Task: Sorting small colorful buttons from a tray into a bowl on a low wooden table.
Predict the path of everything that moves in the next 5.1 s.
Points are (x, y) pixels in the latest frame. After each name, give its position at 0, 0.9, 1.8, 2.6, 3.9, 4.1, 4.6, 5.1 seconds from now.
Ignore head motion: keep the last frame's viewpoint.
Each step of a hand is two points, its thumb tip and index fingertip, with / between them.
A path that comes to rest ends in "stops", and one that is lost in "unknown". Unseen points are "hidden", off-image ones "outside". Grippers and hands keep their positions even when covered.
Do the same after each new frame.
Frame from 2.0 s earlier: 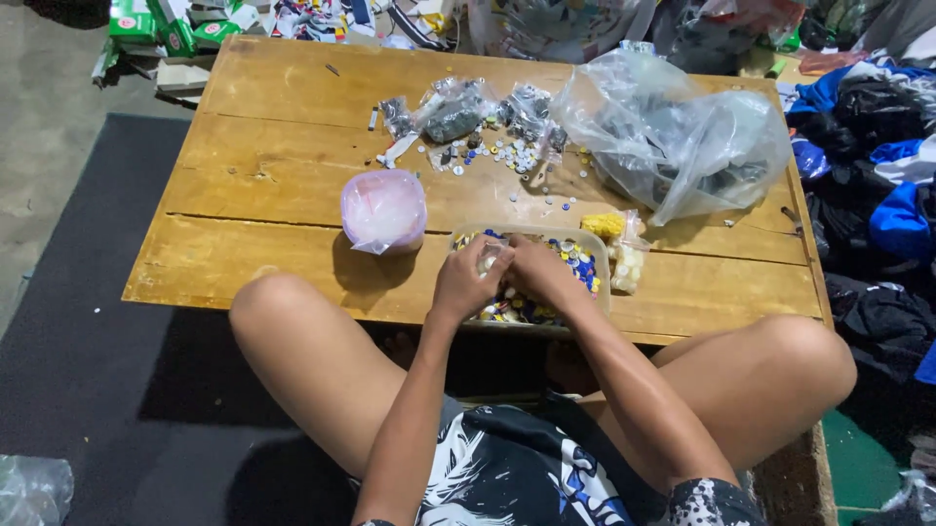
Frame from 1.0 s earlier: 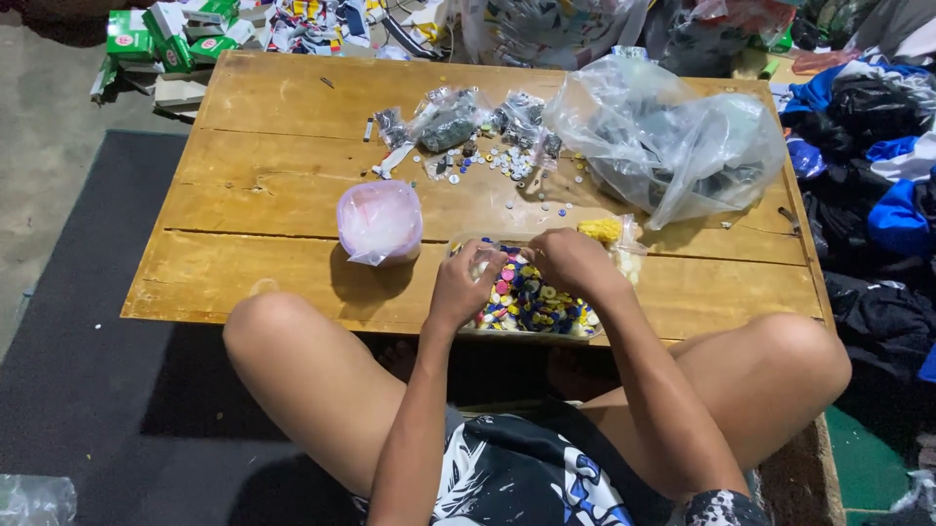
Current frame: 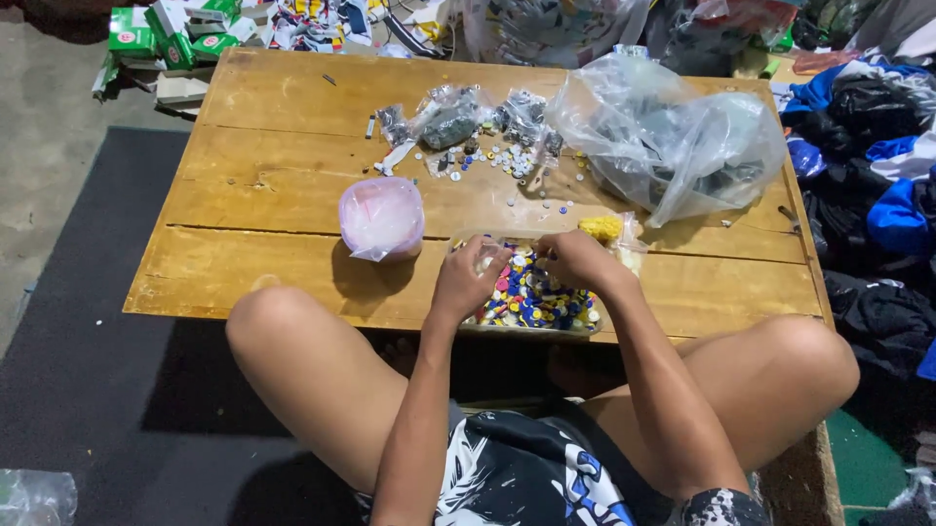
small clear plastic bag: (487, 259) (482, 258) (479, 259) (490, 264) (488, 263) (491, 259) (493, 259) (502, 280)
left hand: (510, 253)/(498, 253) (507, 251)/(495, 249) (502, 249)/(492, 248) (509, 260)/(497, 258) (504, 260)/(494, 257) (508, 257)/(495, 257) (514, 254)/(497, 257) (519, 277)/(504, 272)
right hand: (544, 265)/(541, 258) (539, 262)/(532, 259) (526, 261)/(523, 256) (528, 239)/(521, 235) (524, 267)/(510, 254) (532, 261)/(523, 245) (550, 260)/(544, 251) (547, 266)/(539, 248)

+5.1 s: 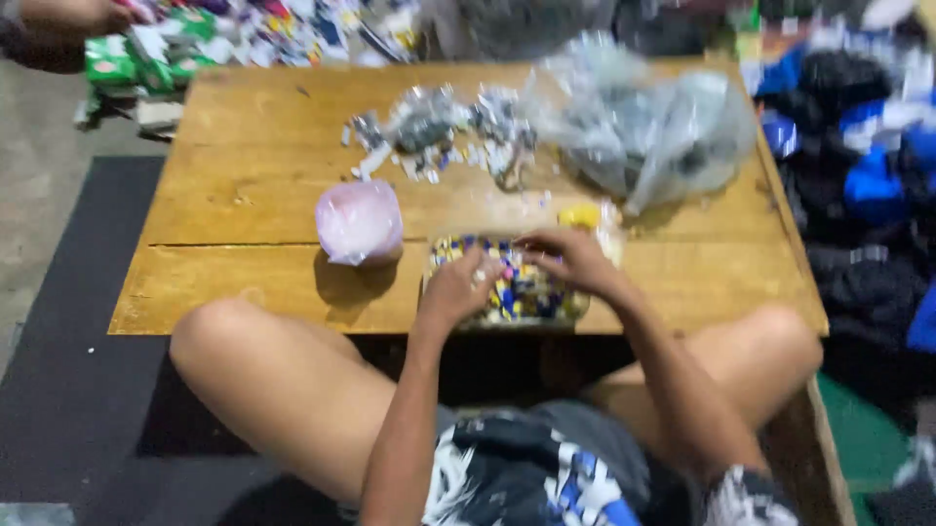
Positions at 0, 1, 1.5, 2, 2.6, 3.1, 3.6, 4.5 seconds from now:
small clear plastic bag: (481, 275) (472, 251) (477, 258) (489, 268) (492, 270) (484, 267) (479, 262) (484, 259)
left hand: (497, 270)/(483, 267) (493, 258)/(477, 246) (490, 264)/(480, 246) (502, 276)/(495, 259) (499, 287)/(494, 268) (495, 268)/(489, 260) stops
right hand: (526, 258)/(518, 242) (522, 257)/(509, 252) (534, 250)/(517, 234) (523, 262)/(512, 248) (507, 261)/(503, 250) (537, 259)/(534, 241) (509, 277)/(503, 252) (501, 250)/(502, 248)

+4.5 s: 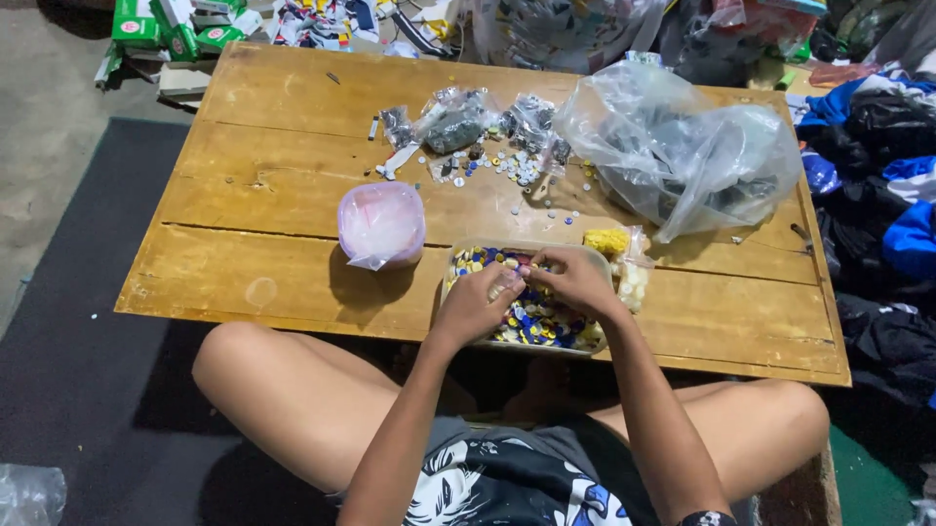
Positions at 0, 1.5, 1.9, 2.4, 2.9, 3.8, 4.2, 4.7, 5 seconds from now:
right hand: (525, 271)/(526, 268) (521, 295)/(518, 280) (518, 284)/(520, 284) (521, 275)/(518, 277) (515, 290)/(517, 277) (526, 263)/(540, 270) (531, 260)/(532, 254) (544, 261)/(535, 245) (530, 259)/(523, 263)

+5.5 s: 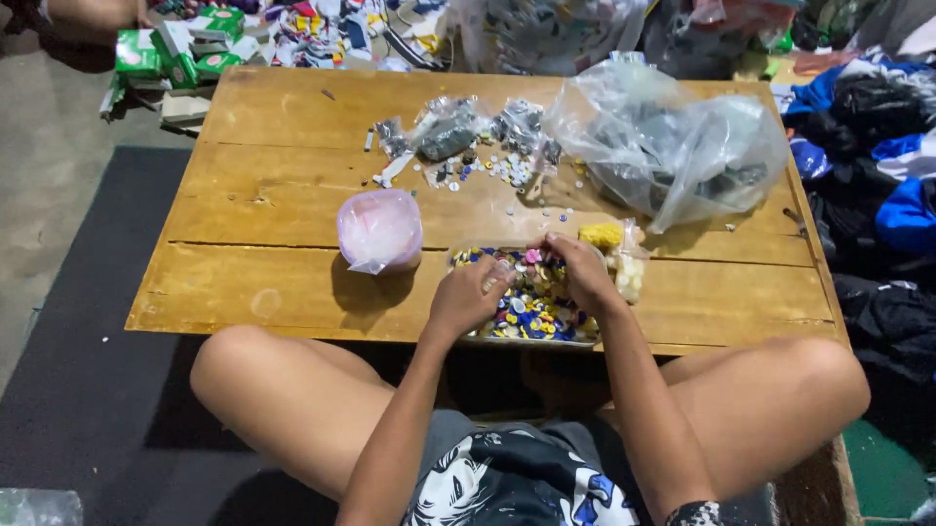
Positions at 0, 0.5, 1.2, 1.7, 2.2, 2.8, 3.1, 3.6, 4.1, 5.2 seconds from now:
right hand: (543, 229)/(533, 242) (535, 262)/(524, 240) (519, 273)/(505, 264) (527, 265)/(518, 253) (532, 268)/(530, 265) (512, 277)/(508, 273) (512, 279)/(506, 269) (530, 262)/(528, 253) (542, 254)/(539, 243) (531, 273)/(518, 257)

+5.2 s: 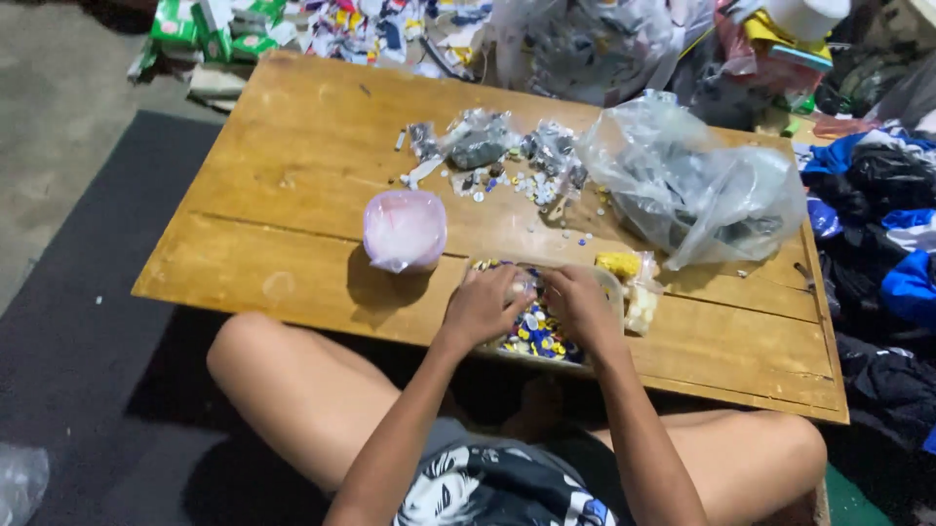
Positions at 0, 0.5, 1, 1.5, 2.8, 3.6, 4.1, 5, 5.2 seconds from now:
right hand: (548, 293)/(538, 276) (548, 287)/(537, 278) (543, 295)/(531, 284) (545, 285)/(543, 282) (533, 304)/(533, 284) (540, 291)/(540, 284) (546, 290)/(540, 280) (543, 284)/(533, 269) (525, 306)/(527, 288)

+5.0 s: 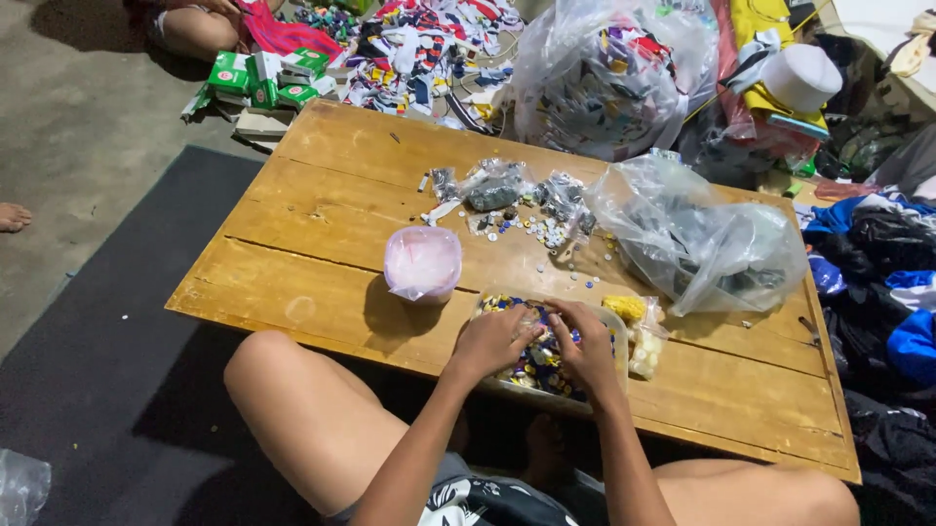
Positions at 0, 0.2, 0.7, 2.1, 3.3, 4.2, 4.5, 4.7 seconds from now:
small clear plastic bag: (529, 324) (528, 323) (520, 317) (522, 309) (556, 333) (551, 345) (534, 328) (525, 320)
left hand: (534, 335)/(526, 321) (534, 327)/(525, 321) (530, 316)/(525, 313) (530, 308)/(533, 307) (565, 352)/(565, 319) (564, 361)/(554, 341) (559, 332)/(546, 320) (546, 316)/(538, 318)
right hand: (552, 313)/(543, 299) (534, 336)/(536, 319) (547, 324)/(542, 309) (568, 313)/(565, 304) (582, 326)/(580, 317) (582, 328)/(577, 327) (600, 321)/(588, 320) (571, 334)/(570, 328)

